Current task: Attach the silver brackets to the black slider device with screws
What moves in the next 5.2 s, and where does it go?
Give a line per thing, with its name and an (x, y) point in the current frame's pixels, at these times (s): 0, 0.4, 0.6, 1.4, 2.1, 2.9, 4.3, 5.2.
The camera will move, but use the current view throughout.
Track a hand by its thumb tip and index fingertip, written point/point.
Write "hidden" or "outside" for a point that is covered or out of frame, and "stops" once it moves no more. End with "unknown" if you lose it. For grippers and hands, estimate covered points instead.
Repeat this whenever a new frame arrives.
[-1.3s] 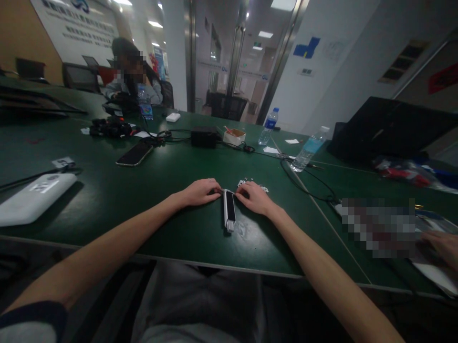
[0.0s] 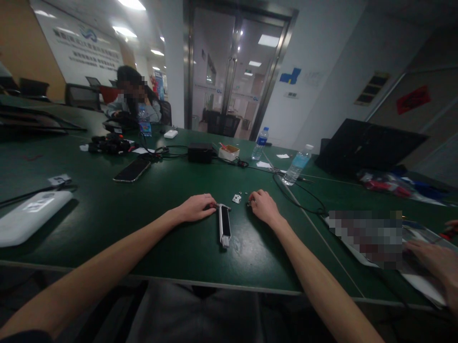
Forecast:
small silver bracket: hidden (246, 199) (237, 204) (233, 211) stops
right hand: (254, 201)/(250, 202) (249, 197)/(245, 197) (240, 203)/(236, 204) (233, 210)/(230, 208) (233, 208)/(229, 206) (238, 203)/(238, 203) stops

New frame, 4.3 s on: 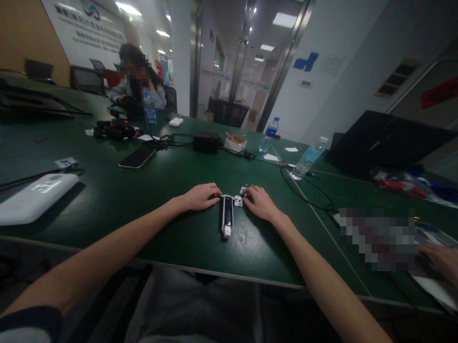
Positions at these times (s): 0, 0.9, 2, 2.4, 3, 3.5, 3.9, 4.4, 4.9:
small silver bracket: (243, 191) (244, 190) (243, 190) (244, 191) (244, 191) (244, 191) (247, 184) (241, 200) (241, 195)
right hand: (244, 198)/(243, 195) (244, 198)/(243, 194) (244, 198)/(243, 194) (244, 198)/(244, 195) (245, 197)/(244, 193) (247, 195)/(246, 195) (251, 189)/(249, 191) (246, 200)/(246, 202) (250, 195)/(248, 197)

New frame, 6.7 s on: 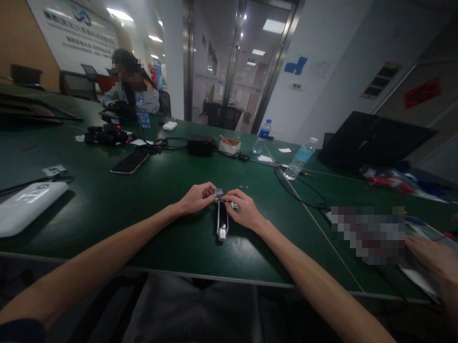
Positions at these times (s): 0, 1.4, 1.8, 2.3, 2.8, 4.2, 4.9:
small silver bracket: (218, 193) (208, 194) (209, 196) (211, 198) stops
left hand: (217, 196)/(217, 195) (208, 191)/(209, 191) (208, 194)/(211, 193) (209, 197)/(214, 193) stops
right hand: (227, 203)/(220, 200) (231, 201)/(227, 201) (231, 201)/(227, 201) (231, 200)/(227, 200) (248, 193)/(247, 187) (233, 203)/(232, 202) (232, 202)/(230, 200)

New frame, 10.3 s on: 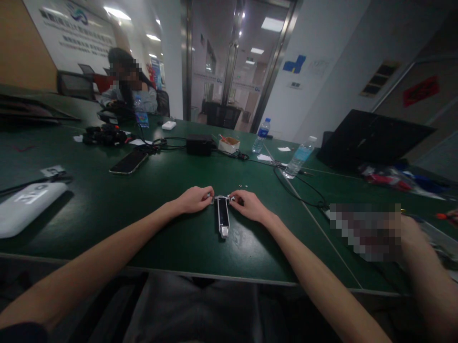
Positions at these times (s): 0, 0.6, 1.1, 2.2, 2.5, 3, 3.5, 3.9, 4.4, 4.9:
right hand: (231, 203)/(229, 200) (232, 203)/(230, 201) (233, 203)/(231, 201) (234, 206)/(236, 206) (234, 207)/(236, 208) (236, 201)/(236, 204) (229, 199)/(227, 199) stops

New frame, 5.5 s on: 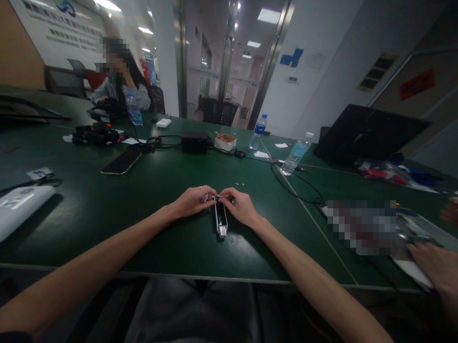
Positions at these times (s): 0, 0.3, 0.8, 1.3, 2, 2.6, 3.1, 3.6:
left hand: (214, 202)/(216, 197) (215, 201)/(218, 199) (214, 197)/(219, 196) (211, 197)/(217, 195) (208, 213)/(213, 210) (206, 201)/(208, 205) (207, 195)/(209, 199) (208, 197)/(208, 202)
right hand: (220, 200)/(220, 197) (220, 199)/(219, 198) (217, 198)/(219, 200) (218, 201)/(216, 198) (231, 191)/(229, 192) (233, 190)/(231, 191) (229, 197)/(225, 195) (227, 201)/(223, 198)

